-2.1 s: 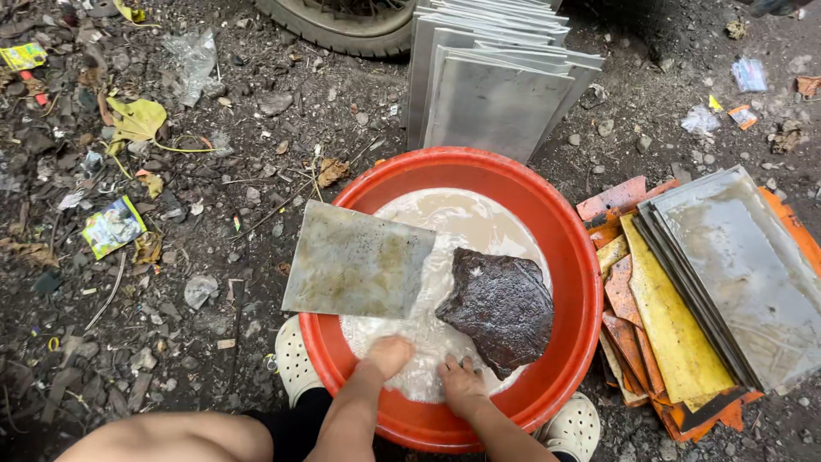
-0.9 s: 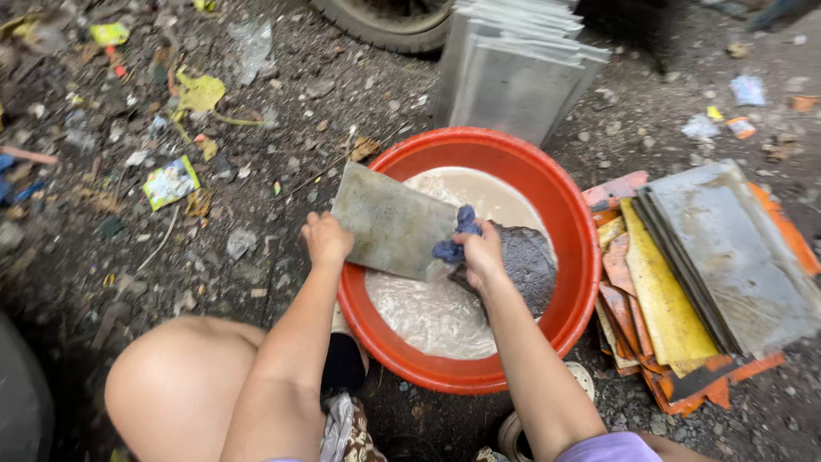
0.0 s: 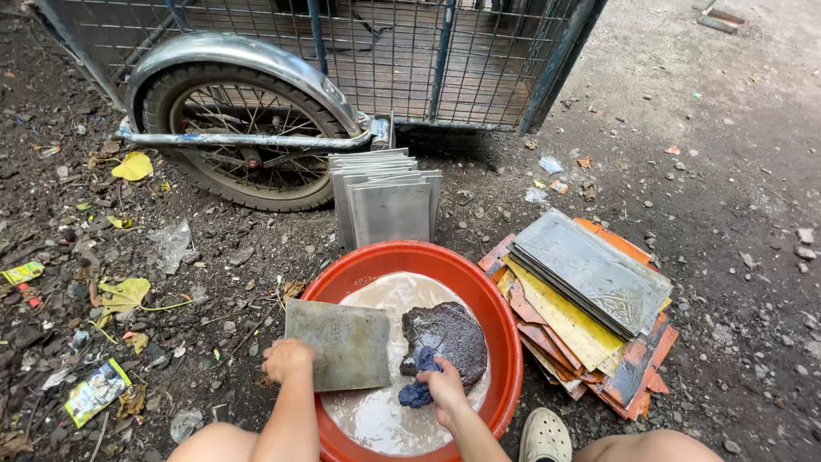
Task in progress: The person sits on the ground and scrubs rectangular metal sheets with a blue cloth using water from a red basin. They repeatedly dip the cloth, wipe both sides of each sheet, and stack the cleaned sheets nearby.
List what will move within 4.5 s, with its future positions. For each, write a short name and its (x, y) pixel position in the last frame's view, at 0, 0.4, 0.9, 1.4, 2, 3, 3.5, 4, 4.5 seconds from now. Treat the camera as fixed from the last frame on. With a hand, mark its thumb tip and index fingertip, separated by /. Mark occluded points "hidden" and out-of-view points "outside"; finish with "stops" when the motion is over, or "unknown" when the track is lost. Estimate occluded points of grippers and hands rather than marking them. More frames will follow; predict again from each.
blue cloth: (419, 379) (388, 371) (394, 359) (419, 358) (425, 360) (386, 354) (386, 356) stops
gray rectangular metal sheet: (337, 345) (348, 337) (385, 330) (408, 324) (413, 320) (377, 323) (375, 324) (375, 322) (373, 329)
gray rectangular metal sheet: hidden hidden (379, 331) (397, 328) (396, 325) (370, 324) (367, 326) (363, 324) (310, 337)
left hand: (301, 346)/(278, 349) (315, 337)/(308, 335) (376, 347)/(378, 333) (399, 356)/(389, 331) (406, 366)/(396, 325) (369, 361)/(363, 321) (369, 359)/(364, 321) (361, 359)/(348, 320) (292, 349)/(263, 327)
right hand: (420, 373)/(426, 354) (387, 368)/(402, 336) (382, 344)/(390, 331) (407, 347)/(414, 335) (412, 348)/(415, 333) (374, 347)/(378, 333) (372, 348)/(377, 332) (375, 347)/(382, 333) (384, 344)/(388, 333)

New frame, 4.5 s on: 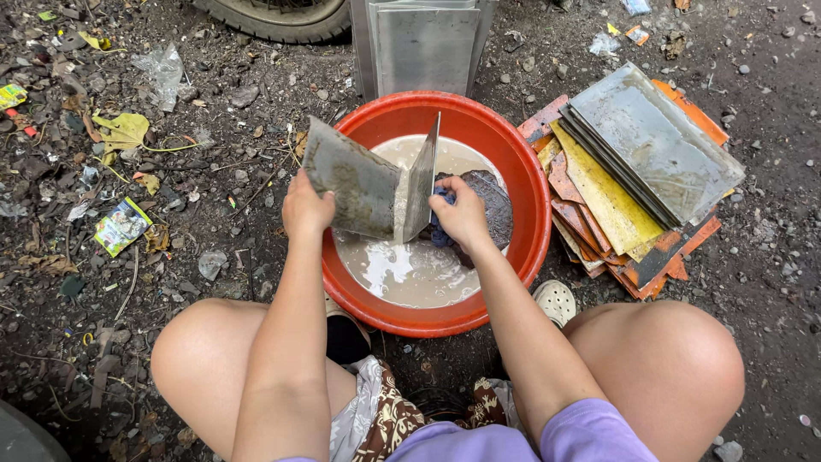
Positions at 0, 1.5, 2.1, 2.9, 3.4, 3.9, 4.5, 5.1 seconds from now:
blue cloth: (441, 216) (455, 218) (430, 196) (473, 201) (472, 162) (451, 152) (475, 209) (465, 178)
gray rectangular metal sheet: (422, 181) (393, 154) (417, 189) (431, 180) (430, 171) (416, 174) (416, 181) (418, 174)
gray rectangular metal sheet: (351, 182) (336, 187) stops
left hand: (332, 193)/(300, 166) (349, 172)/(353, 165) (374, 164)/(370, 166) (392, 165)/(376, 148) (398, 168)/(380, 149) (386, 173)/(365, 153) (376, 177)/(358, 162) (380, 173)/(362, 157)
right hand: (435, 198)/(440, 187) (466, 227)/(452, 209) (433, 200)/(432, 191) (473, 194)/(486, 181) (476, 156)/(479, 141) (449, 165)/(462, 151) (467, 210)/(475, 195) (457, 180)/(465, 164)

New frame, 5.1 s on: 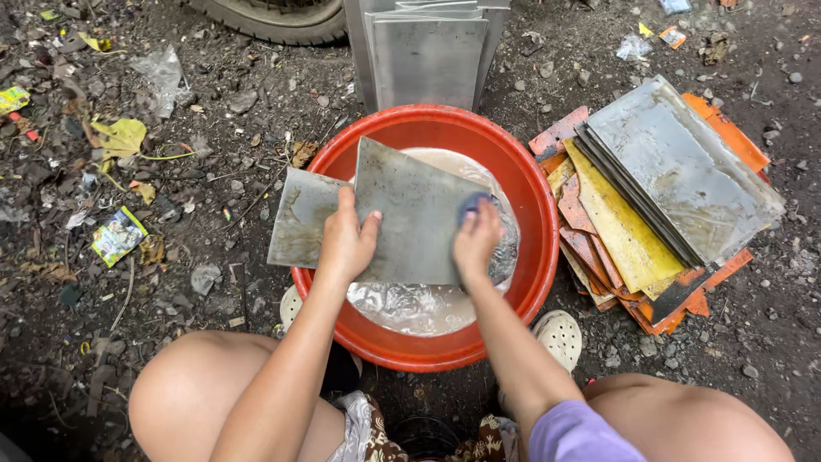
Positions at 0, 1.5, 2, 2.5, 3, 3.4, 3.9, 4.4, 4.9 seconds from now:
blue cloth: (473, 209) (457, 276) (489, 289) (450, 305) (430, 262) (405, 206) (457, 168) (455, 132) (429, 192)
gray rectangular metal sheet: (417, 216) (414, 227) (399, 209) (388, 205) (394, 204) (405, 187) (405, 196) (397, 198) (391, 212)
left hand: (375, 216)/(355, 197) (361, 224)/(347, 208) (350, 201)/(338, 180) (337, 205)/(325, 188) (350, 204)/(336, 180) (361, 204)/(349, 174) (370, 204)/(352, 170) (366, 207)/(350, 173) (350, 215)/(327, 184)
right hand: (463, 211)/(474, 193) (454, 293)/(453, 266) (481, 287)/(520, 262) (454, 311)/(466, 294) (449, 325)/(448, 305) (434, 224)/(420, 188) (448, 179)/(464, 155) (448, 159)/(457, 135) (406, 211)/(407, 195)

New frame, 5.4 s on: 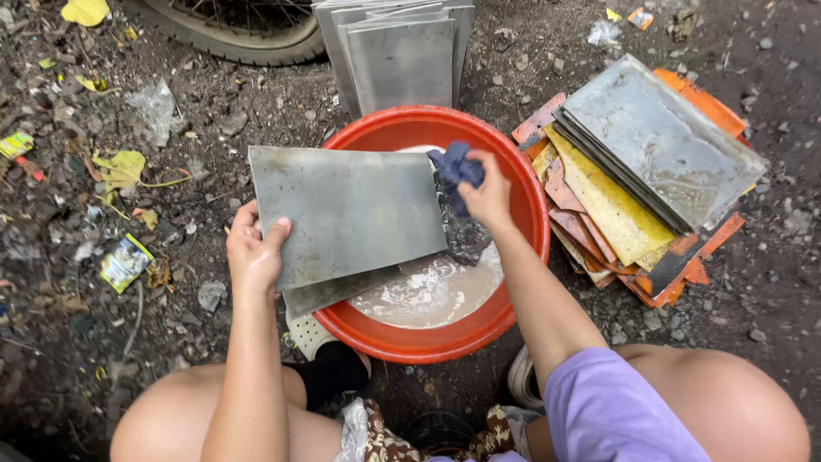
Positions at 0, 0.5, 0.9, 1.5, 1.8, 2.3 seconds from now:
blue cloth: (457, 172) (487, 95) (345, 183) (357, 199) (440, 161) (445, 105)
gray rectangular metal sheet: (351, 212) (376, 205) (390, 201) (390, 197) (382, 200) (412, 193)
left hand: (286, 219)/(272, 198) (318, 210)/(306, 195) (341, 211)/(327, 181) (339, 206)/(323, 177) (346, 206)/(323, 178) (373, 214)/(355, 180)
right hand: (463, 182)/(469, 152) (472, 118)/(508, 53) (351, 212)/(349, 180) (369, 229)/(366, 207) (435, 167)/(434, 151) (442, 134)/(446, 117)

